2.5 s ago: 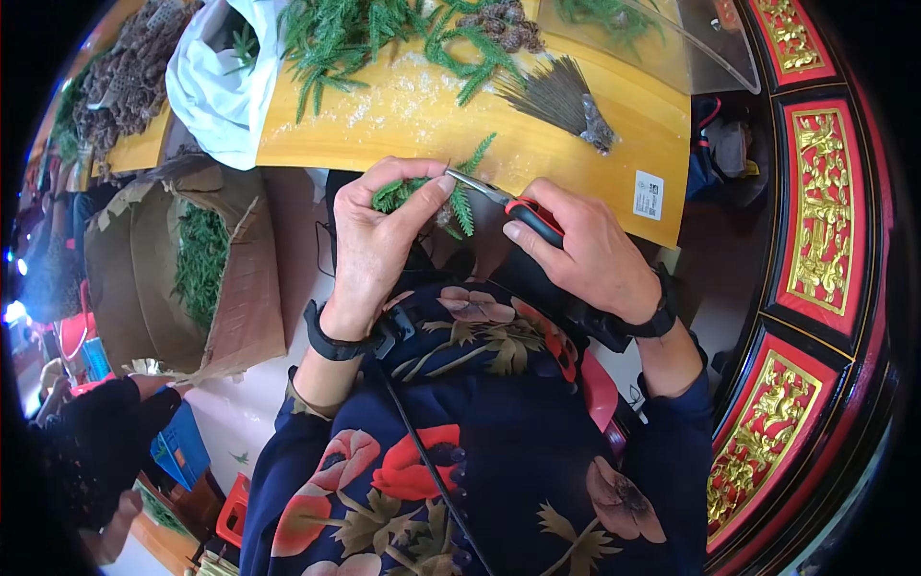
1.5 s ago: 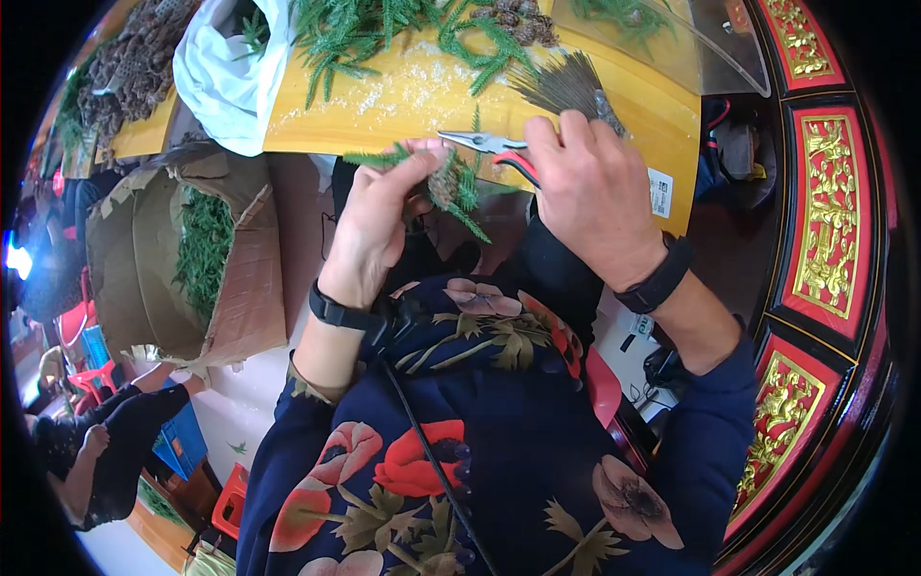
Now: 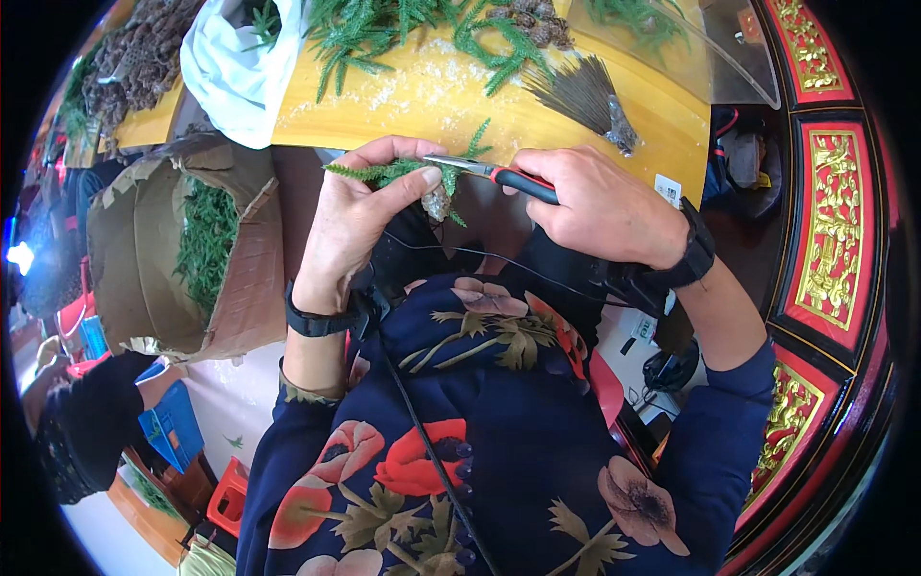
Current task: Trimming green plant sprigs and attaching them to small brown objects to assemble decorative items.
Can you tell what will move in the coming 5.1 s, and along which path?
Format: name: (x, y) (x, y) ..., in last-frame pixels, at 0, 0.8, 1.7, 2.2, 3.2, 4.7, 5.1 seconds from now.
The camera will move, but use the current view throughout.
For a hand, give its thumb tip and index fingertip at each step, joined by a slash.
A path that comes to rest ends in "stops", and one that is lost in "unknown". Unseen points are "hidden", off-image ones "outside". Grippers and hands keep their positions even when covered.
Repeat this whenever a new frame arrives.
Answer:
red and black needle-nose pliers: (498, 174) (487, 168) (731, 72) (670, 136) stops
green sprig ring with pine cone: (427, 179) (447, 177) hidden hidden hidden hidden hidden
left hand: (434, 174)/(439, 152) (465, 191)/(464, 155) (439, 193)/(439, 168) (479, 144)/(477, 110) (550, 59)/(544, 51) (412, 128)/(428, 96) (418, 131)/(428, 93)
right hand: (537, 199)/(519, 178) (551, 190)/(539, 171) (695, 93)/(694, 79) (649, 153)/(679, 137) (593, 110)/(597, 110) (498, 154)/(495, 141) (481, 158)/(482, 142)

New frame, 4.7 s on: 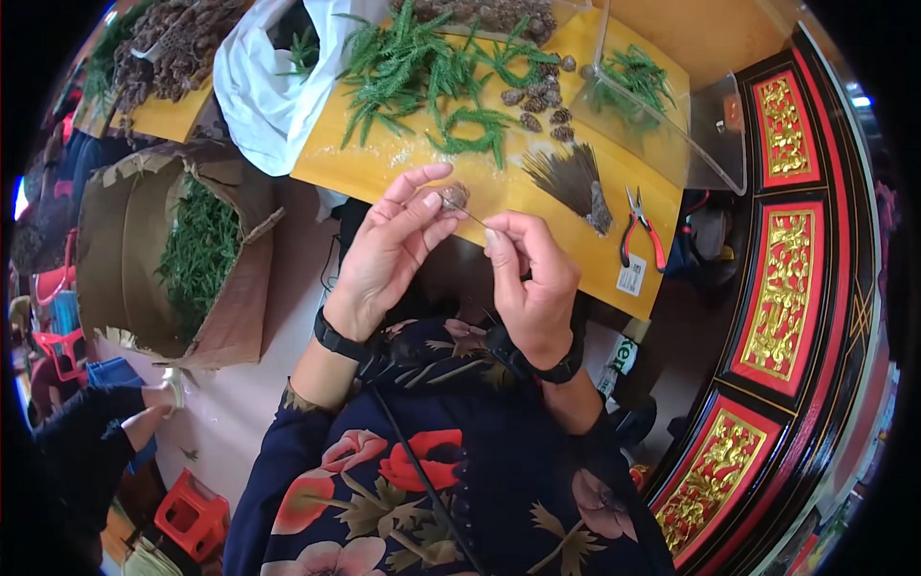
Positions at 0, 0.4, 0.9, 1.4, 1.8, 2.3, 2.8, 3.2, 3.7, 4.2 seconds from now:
small brown pine cone: (453, 197) (452, 196) (452, 211) (432, 207) (422, 213) (415, 213) (421, 206) (427, 204) stops
short thin wire: (473, 219) (468, 216) (465, 216) (426, 195) (415, 199) (409, 207) (415, 200) (418, 197) (430, 201) (431, 202)
left hand: (431, 197)/(447, 169) (438, 201)/(449, 168) (432, 201)/(441, 191) (412, 193)/(425, 188) (402, 197)/(411, 187) (391, 207)/(404, 187) (397, 198)/(413, 176) (404, 201)/(420, 178) (407, 192)/(428, 179) (410, 191)/(433, 187)
right hand: (499, 231)/(500, 220) (485, 232)/(490, 221) (475, 226)/(482, 217) (465, 229)/(472, 226) (456, 229)/(460, 226) (462, 214)/(463, 213) (464, 211)/(467, 208) (472, 212)/(476, 207) (467, 219)/(468, 214) (468, 218)/(469, 213)

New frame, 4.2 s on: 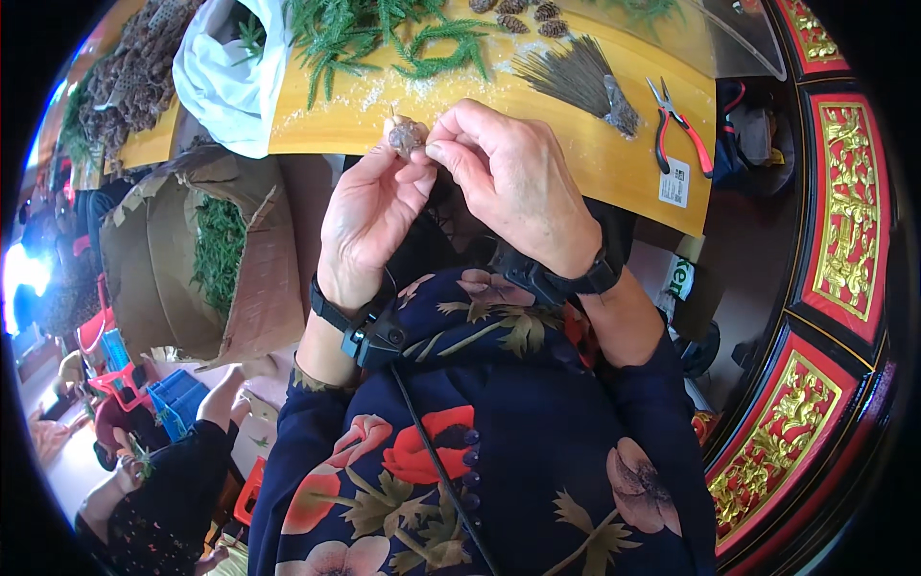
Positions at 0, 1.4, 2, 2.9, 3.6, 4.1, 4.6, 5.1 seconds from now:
small brown pine cone: (406, 137) (441, 199) (453, 208) (407, 206) (419, 193) (424, 207) (427, 177) (476, 187)
short thin wire: (403, 138) (431, 173) (447, 164) (426, 185) (434, 169) (426, 173) (433, 159) (472, 163)
left hand: (379, 133)/(405, 121) (431, 177)/(458, 174) (450, 191)/(470, 196) (400, 183)/(419, 159) (426, 178)/(405, 139) (422, 182)/(427, 152) (428, 168)/(396, 132) (470, 181)/(440, 137)
right hand: (448, 145)/(448, 139) (478, 154)/(484, 151) (453, 180)/(446, 176) (457, 171)/(434, 167) (459, 156)/(434, 134) (469, 182)/(437, 173) (463, 171)/(457, 162) (482, 173)/(469, 172)

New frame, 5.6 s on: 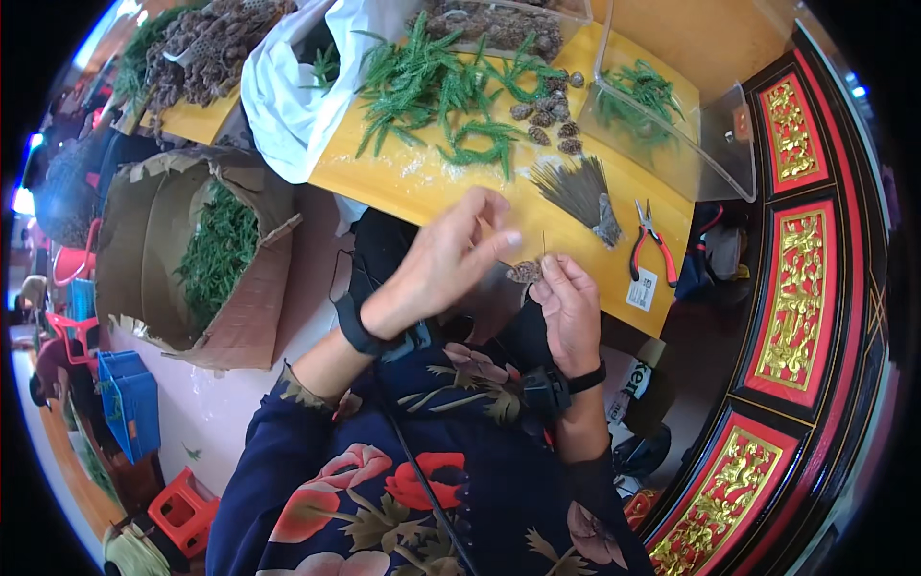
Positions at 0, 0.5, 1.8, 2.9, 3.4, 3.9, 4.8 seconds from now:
small brown pine cone: (525, 271) (534, 285) (524, 291) (453, 434) (463, 422) stops
green sprig ring: (481, 144) (494, 117) (536, 258) (401, 399) (447, 397) (470, 384) (458, 396)
left hand: (503, 241)/(498, 210) (480, 135)/(477, 123) (511, 277)/(513, 260) (341, 397)/(364, 415) (380, 403)/(405, 362) (449, 378)/(457, 359) (442, 387)/(450, 360)
right hand: (550, 259)/(540, 260) (558, 276)/(547, 272) (544, 285)/(538, 282) (473, 424)/(469, 418) (480, 417)/(484, 411) (500, 414)/(505, 414) (477, 424)/(480, 426)

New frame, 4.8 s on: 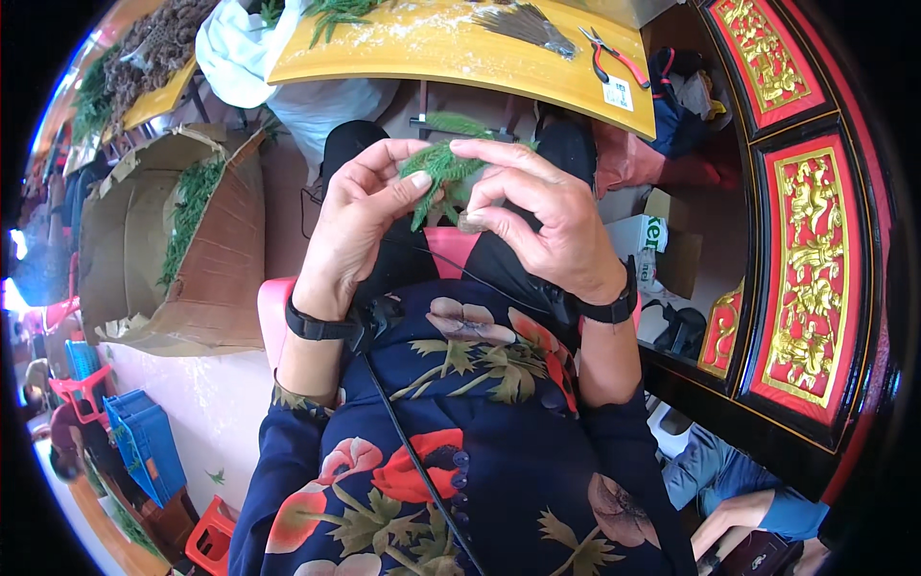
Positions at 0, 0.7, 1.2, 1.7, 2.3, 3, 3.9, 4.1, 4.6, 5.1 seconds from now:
small brown pine cone: (471, 222) (465, 233) (507, 206) (447, 224) (430, 235) hidden (466, 200) (466, 197) (471, 167) (463, 125)
green sprig ring: (448, 168) (442, 158) (421, 149) (408, 147) (410, 159) (462, 164) (467, 146) (471, 144) (468, 119) (469, 77)
left hand: (429, 181)/(431, 153) (411, 169)/(414, 145) (373, 145)/(396, 136) (364, 146)/(405, 124) (392, 153)/(425, 130) (425, 161)/(428, 153) (440, 169)/(432, 162) (435, 162)/(439, 161) (447, 139)/(442, 137) (438, 95)/(438, 94)
right hand: (483, 212)/(487, 208) (472, 218)/(475, 211) (527, 182)/(520, 183) (462, 205)/(464, 200) (438, 217)/(446, 206) (502, 185)/(507, 175) (479, 180)/(487, 172) (480, 176)/(488, 167) (484, 148)/(494, 140) (477, 106)/(487, 99)

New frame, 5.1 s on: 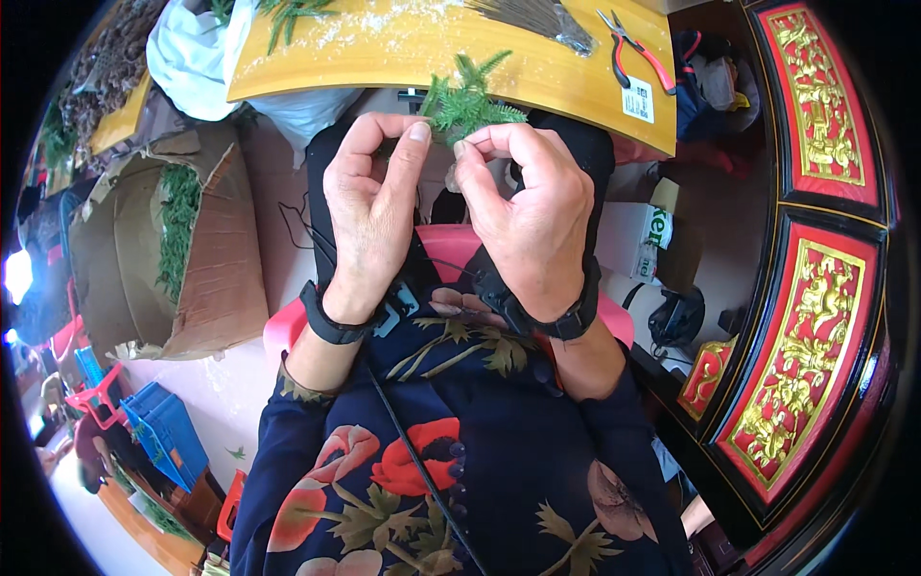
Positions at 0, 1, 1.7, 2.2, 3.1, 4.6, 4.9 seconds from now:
small brown pine cone: (455, 179) (460, 155) (465, 145) (463, 145) (459, 144) hidden (472, 170)
green sprig ring: (460, 109) (453, 93) (456, 118) (462, 114) (456, 112) (483, 127) (469, 143)
left hand: (424, 134)/(424, 128) (412, 104)/(419, 98) (427, 123)/(441, 116) (435, 126)/(443, 111) (446, 134)/(437, 120) (466, 146)/(462, 131) (465, 142)/(467, 138)
right hand: (471, 151)/(484, 143) (478, 128)/(491, 120) (460, 151)/(467, 128) (474, 147)/(472, 132) (493, 136)/(494, 93) (478, 147)/(477, 136) (499, 139)/(495, 128)

